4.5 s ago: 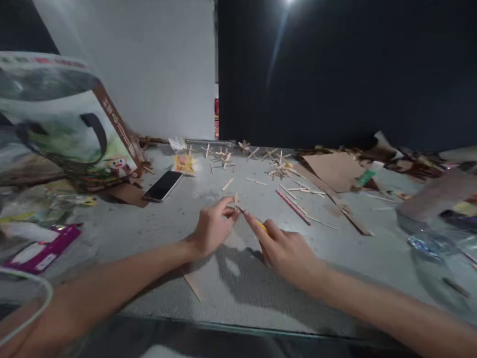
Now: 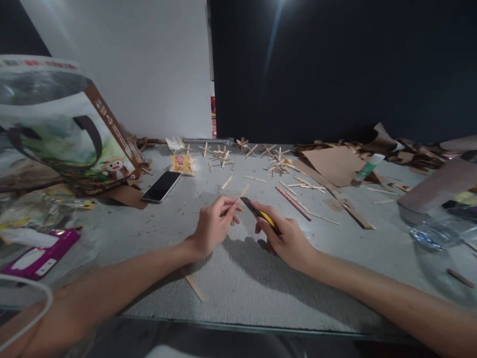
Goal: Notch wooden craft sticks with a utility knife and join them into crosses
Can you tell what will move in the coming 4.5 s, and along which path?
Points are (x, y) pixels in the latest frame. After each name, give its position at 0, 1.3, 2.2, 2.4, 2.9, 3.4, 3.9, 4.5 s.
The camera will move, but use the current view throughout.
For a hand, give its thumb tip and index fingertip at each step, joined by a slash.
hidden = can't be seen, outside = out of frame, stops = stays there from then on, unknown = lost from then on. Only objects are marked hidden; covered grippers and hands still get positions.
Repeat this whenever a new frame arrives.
yellow and black utility knife: (265, 218) (253, 241) (269, 220) (267, 219) (263, 220) (263, 222) (266, 217) (264, 211)
short wooden craft stick: (240, 198) (241, 207) (254, 214) (253, 215) (249, 220) (236, 207) (234, 200) (235, 199)
left hand: (240, 205)/(238, 208) (247, 206)/(241, 206) (258, 221)/(253, 223) (257, 222)/(252, 226) (256, 224)/(252, 227) (244, 207)/(239, 209) (241, 203)/(238, 208) (246, 206)/(245, 206)
right hand: (259, 220)/(247, 203) (248, 229)/(242, 221) (254, 217)/(254, 219) (256, 219)/(253, 217) (255, 221)/(253, 221) (253, 223)/(252, 223) (256, 217)/(254, 220) (260, 216)/(259, 209)

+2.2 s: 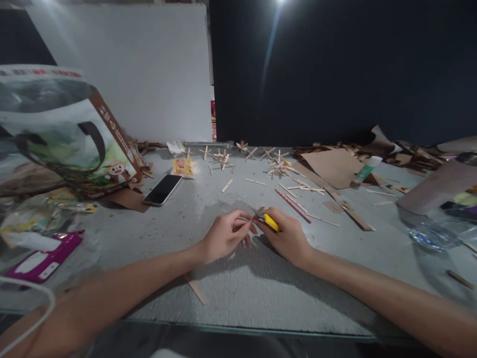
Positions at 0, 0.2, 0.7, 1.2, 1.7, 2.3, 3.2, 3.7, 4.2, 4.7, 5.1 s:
yellow and black utility knife: (270, 222) (268, 221) (264, 222) (263, 224) (267, 220) (264, 214) (263, 218) (264, 217) (257, 214) (258, 210) (261, 213)
short wooden craft stick: (254, 217) (253, 217) (250, 222) (237, 209) (235, 203) (235, 202) (237, 199) (236, 197) (238, 199) (235, 197) (235, 205)
left hand: (259, 223)/(253, 225) (258, 225)/(253, 228) (257, 227)/(253, 230) (245, 209)/(240, 211) (242, 206)/(239, 211) (247, 208)/(245, 208) (243, 207)/(243, 219) (241, 203)/(241, 217) (242, 206)/(243, 220) (240, 203)/(236, 208) (235, 210)/(235, 214)
right hand: (255, 219)/(255, 222) (257, 221)/(253, 220) (255, 223)/(254, 223) (254, 226)/(253, 225) (257, 220)/(255, 222) (260, 218)/(259, 212) (261, 223)/(249, 209) (260, 220)/(250, 206) (262, 218)/(246, 207) (263, 215)/(250, 205) (262, 220)/(252, 210)

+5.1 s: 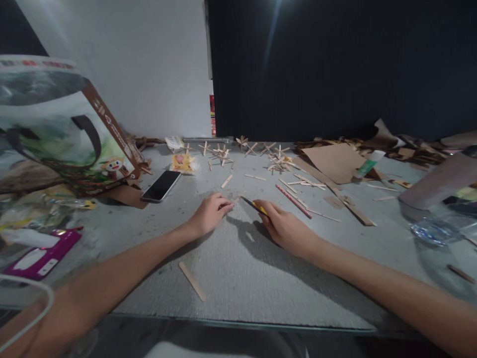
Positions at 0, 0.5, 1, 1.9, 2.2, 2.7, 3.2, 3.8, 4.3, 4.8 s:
yellow and black utility knife: (260, 209) (255, 219) (253, 220) (248, 217) (248, 218) (248, 217) (249, 218) (309, 211) (321, 241) (356, 326)
short wooden craft stick: (234, 201) (237, 208) (238, 207) (239, 206) (239, 206) (239, 205) (235, 199) (231, 187) stops
left hand: (235, 206)/(234, 210) (232, 209)/(234, 212) (232, 210)/(234, 212) (233, 208)/(233, 212) (235, 209)/(233, 217) (236, 209)/(230, 217) (233, 201)/(227, 209) (227, 194)/(224, 203) stops
right hand: (261, 216)/(252, 206) (260, 224)/(245, 208) (258, 225)/(244, 208) (258, 226)/(245, 211) (258, 227)/(245, 211) (259, 227)/(245, 211) (260, 227)/(246, 213) (288, 199)/(278, 224) unknown

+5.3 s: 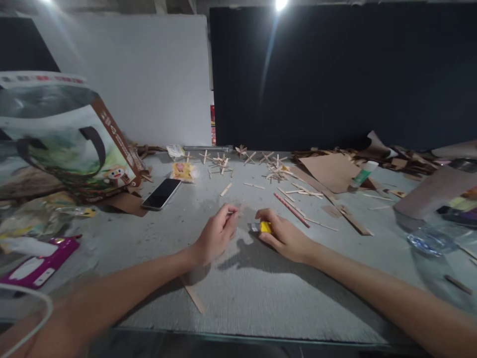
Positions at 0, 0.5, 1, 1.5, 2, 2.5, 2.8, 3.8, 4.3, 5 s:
yellow and black utility knife: (265, 228) (261, 226) (259, 226) (259, 225) (268, 210) (263, 218) (259, 218) (253, 225) (253, 224) (266, 206)
short wooden craft stick: (238, 210) (249, 217) (248, 218) (249, 218) (236, 204) (238, 206) (236, 214) (238, 212) (237, 214) (234, 211)
left hand: (242, 213)/(238, 220) (245, 223)/(244, 229) (249, 223)/(245, 235) (249, 221)/(245, 235) (240, 212)/(232, 212) (238, 213)/(235, 217) (233, 214)/(234, 219) (231, 213)/(234, 216) (231, 215)/(233, 217) (227, 213)/(230, 216)
right hand: (254, 232)/(254, 223) (261, 230)/(249, 227) (259, 229)/(246, 225) (260, 226)/(243, 220) (266, 212)/(257, 204) (260, 222)/(253, 213) (257, 225)/(249, 211) (254, 230)/(242, 214) (257, 235)/(245, 221) (259, 212)/(262, 210)

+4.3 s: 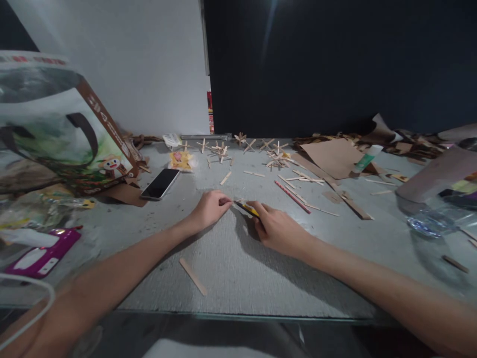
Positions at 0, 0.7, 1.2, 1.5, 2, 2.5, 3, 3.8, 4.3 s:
yellow and black utility knife: (252, 211) (265, 192) (263, 191) (260, 192) (254, 208) (251, 214) (246, 214) (245, 214) (243, 211)
right hand: (256, 222)/(244, 208) (258, 199)/(261, 197) (259, 196)/(269, 205) (258, 195)/(270, 206) (254, 214)/(246, 203) (253, 219)/(242, 205) (249, 223)/(240, 208) stops

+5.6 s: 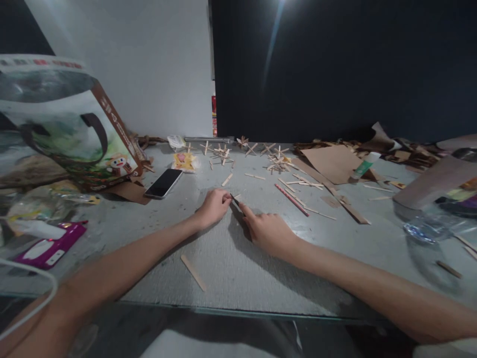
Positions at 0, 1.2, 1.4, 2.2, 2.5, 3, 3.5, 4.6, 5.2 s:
yellow and black utility knife: (241, 210) (246, 212) (248, 213) (250, 211) (250, 212) (251, 212) (249, 214) (248, 212) (249, 204)
short wooden craft stick: (236, 197) (236, 201) (237, 200) (237, 200) (236, 199) (236, 199) (236, 201) (239, 200) (234, 186)
left hand: (229, 200)/(232, 204) (230, 203)/(231, 207) (231, 204)/(232, 206) (230, 203)/(230, 211) (229, 199)/(229, 209) (229, 199)/(230, 210) (230, 200)/(230, 210) (231, 203)/(233, 209) (229, 189)/(228, 197)
right hand: (247, 224)/(240, 206) (251, 225)/(244, 207) (252, 223)/(245, 207) (253, 221)/(245, 207) (253, 222)/(245, 207) (252, 222)/(245, 209) (252, 223)/(245, 210) (251, 221)/(244, 208) (254, 216)/(247, 201)

